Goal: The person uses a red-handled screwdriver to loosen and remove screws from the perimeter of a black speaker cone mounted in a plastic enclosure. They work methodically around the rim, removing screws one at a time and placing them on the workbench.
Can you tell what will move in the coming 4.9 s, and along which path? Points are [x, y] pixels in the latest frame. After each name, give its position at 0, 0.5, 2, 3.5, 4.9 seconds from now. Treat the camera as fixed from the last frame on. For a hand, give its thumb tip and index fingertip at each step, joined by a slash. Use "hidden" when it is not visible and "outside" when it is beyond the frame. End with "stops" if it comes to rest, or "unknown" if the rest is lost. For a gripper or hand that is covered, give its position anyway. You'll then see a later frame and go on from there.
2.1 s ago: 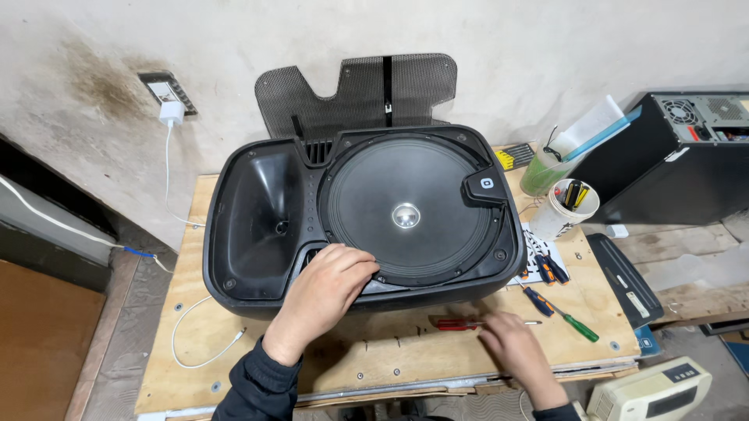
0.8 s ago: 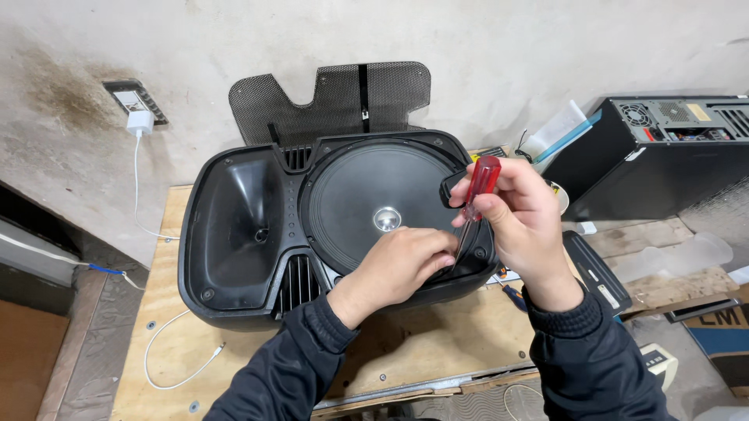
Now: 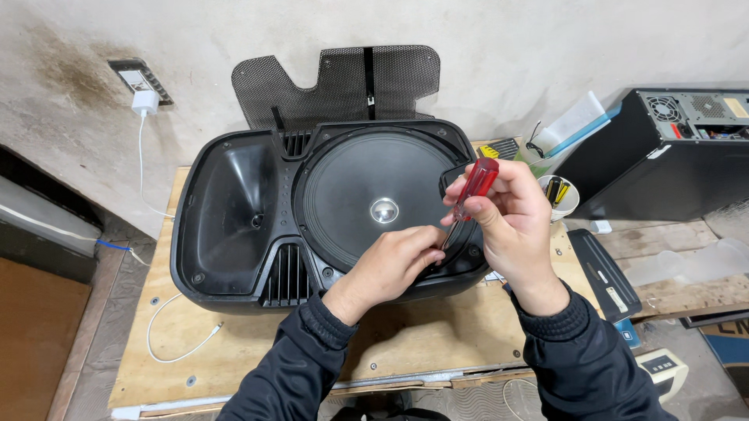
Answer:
red-handled screwdriver: [466, 205] [463, 216] [469, 216] [460, 235] [461, 220]
left hand: [441, 251]/[442, 252] [445, 257]/[446, 257] [446, 261]/[449, 261] [446, 262]/[438, 267] [445, 260]/[440, 260]
right hand: [471, 199]/[472, 169] [450, 218]/[460, 190] [451, 199]/[484, 203] [451, 222]/[468, 222] [445, 204]/[469, 200]

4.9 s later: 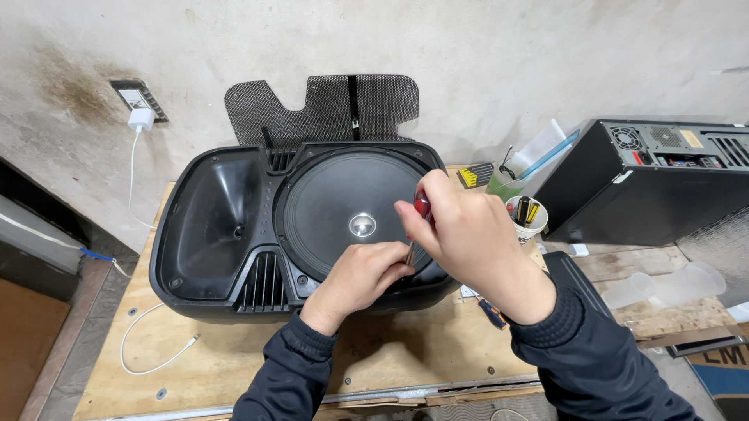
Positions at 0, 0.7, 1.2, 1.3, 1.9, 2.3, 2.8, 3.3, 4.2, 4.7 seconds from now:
right hand: [402, 207]/[425, 204] [404, 199]/[435, 209] [406, 195]/[434, 182] [400, 201]/[440, 198] [405, 202]/[421, 192] [398, 207]/[413, 196] [399, 219]/[424, 197] [405, 209]/[401, 197] [416, 196]/[407, 197] [404, 197]/[405, 224]

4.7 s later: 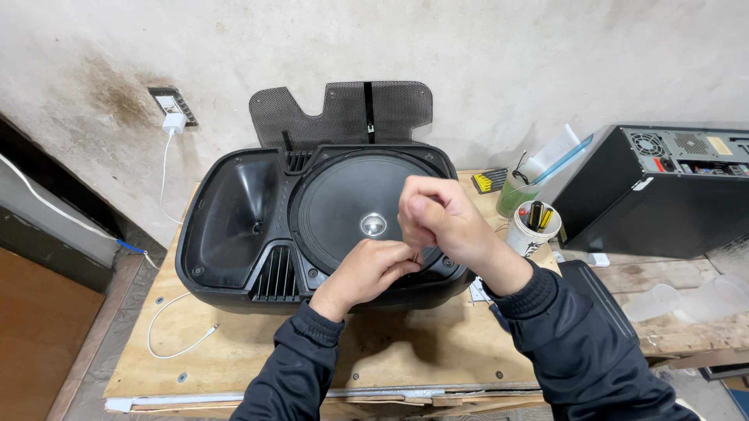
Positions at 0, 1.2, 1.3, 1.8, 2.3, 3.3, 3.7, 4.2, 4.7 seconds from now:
right hand: [407, 197]/[409, 224] [416, 170]/[429, 174] [419, 180]/[447, 191] [404, 213]/[405, 202] [427, 191]/[407, 199] [447, 175]/[425, 205] [426, 183]/[429, 221] [437, 174]/[425, 187] [433, 167]/[419, 195]

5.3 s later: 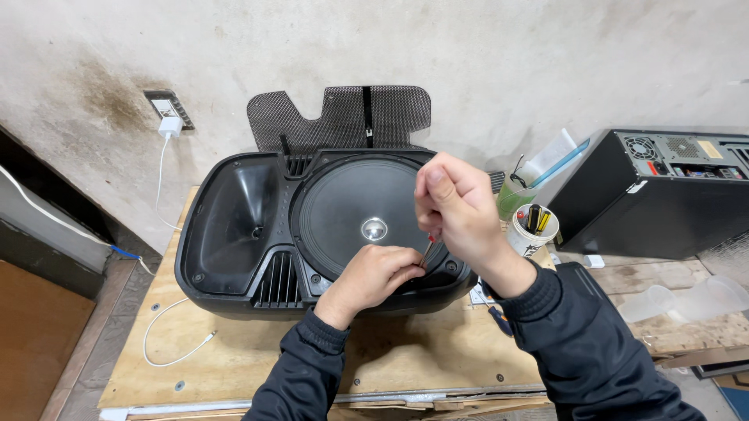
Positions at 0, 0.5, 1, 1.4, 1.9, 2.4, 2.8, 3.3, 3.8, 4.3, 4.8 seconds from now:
right hand: [436, 166]/[419, 193] [415, 171]/[405, 198] [416, 193]/[427, 223] [423, 176]/[414, 168] [422, 188]/[399, 190] [434, 189]/[417, 210] [428, 181]/[427, 214] [423, 185]/[414, 191] [419, 191]/[406, 202] [423, 196]/[409, 220] [428, 196]/[422, 227]

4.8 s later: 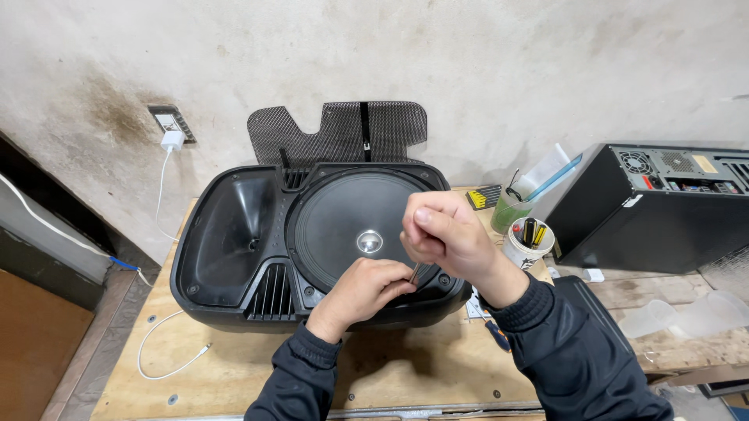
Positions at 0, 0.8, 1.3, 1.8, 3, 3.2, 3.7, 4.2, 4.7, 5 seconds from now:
right hand: [419, 211]/[415, 241] [421, 186]/[408, 211] [422, 195]/[415, 202] [421, 200]/[404, 204] [413, 196]/[394, 209] [415, 199]/[402, 214] [415, 203]/[393, 203] [422, 195]/[401, 214] [404, 197]/[390, 215] [411, 205]/[403, 205]

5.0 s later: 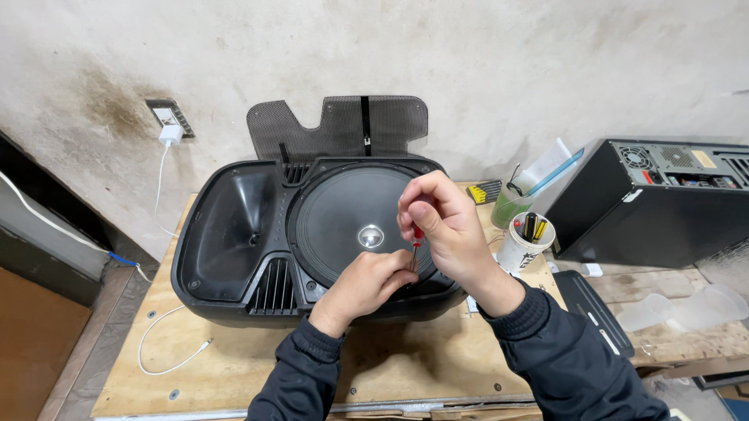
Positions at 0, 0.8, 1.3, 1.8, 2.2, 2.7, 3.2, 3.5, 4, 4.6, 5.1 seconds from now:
right hand: [415, 199]/[405, 199] [422, 189]/[412, 229] [422, 184]/[405, 208] [454, 156]/[408, 204] [415, 191]/[403, 191] [418, 190]/[405, 216] [410, 180]/[397, 182] [429, 188]/[402, 204] [417, 179]/[413, 211] [402, 205]/[401, 203] [421, 195]/[406, 202]

